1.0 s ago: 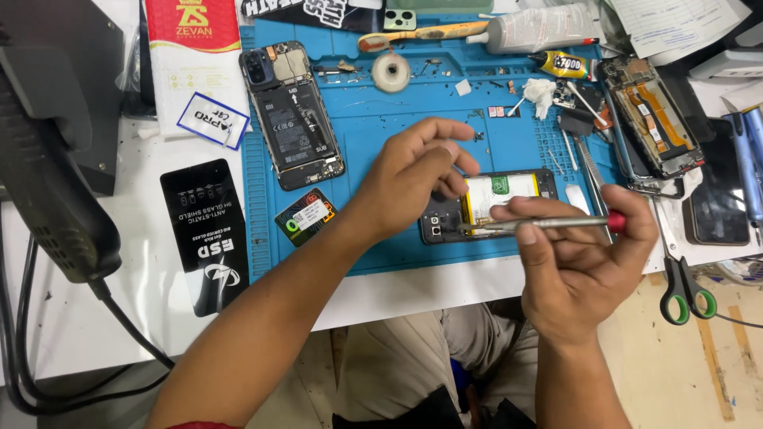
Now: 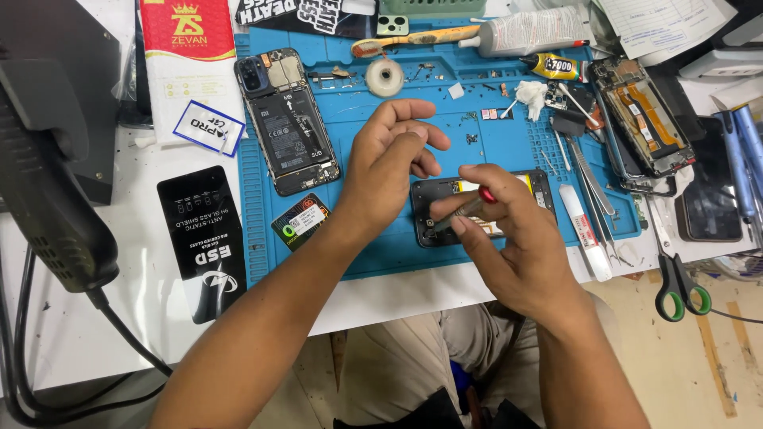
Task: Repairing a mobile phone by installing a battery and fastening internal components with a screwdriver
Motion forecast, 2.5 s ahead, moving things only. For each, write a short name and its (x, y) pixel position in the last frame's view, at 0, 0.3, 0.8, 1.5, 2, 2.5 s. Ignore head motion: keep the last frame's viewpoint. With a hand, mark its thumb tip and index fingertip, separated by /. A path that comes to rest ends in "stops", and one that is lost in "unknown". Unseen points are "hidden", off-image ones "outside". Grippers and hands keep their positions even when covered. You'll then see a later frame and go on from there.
silver precision screwdriver with red cap: (464, 210) (464, 211) (469, 212) (478, 215) (578, 160) (558, 143)
left hand: (420, 132)/(435, 114) (418, 132)/(433, 115) (415, 129)/(428, 112) (416, 126)/(429, 110) (422, 140)/(432, 111) (439, 157)/(451, 120)
right hand: (459, 223)/(464, 174) (455, 221)/(469, 173) (457, 228)/(470, 181) (464, 229)/(496, 170) (572, 171)/(571, 140) (554, 149)/(549, 129)

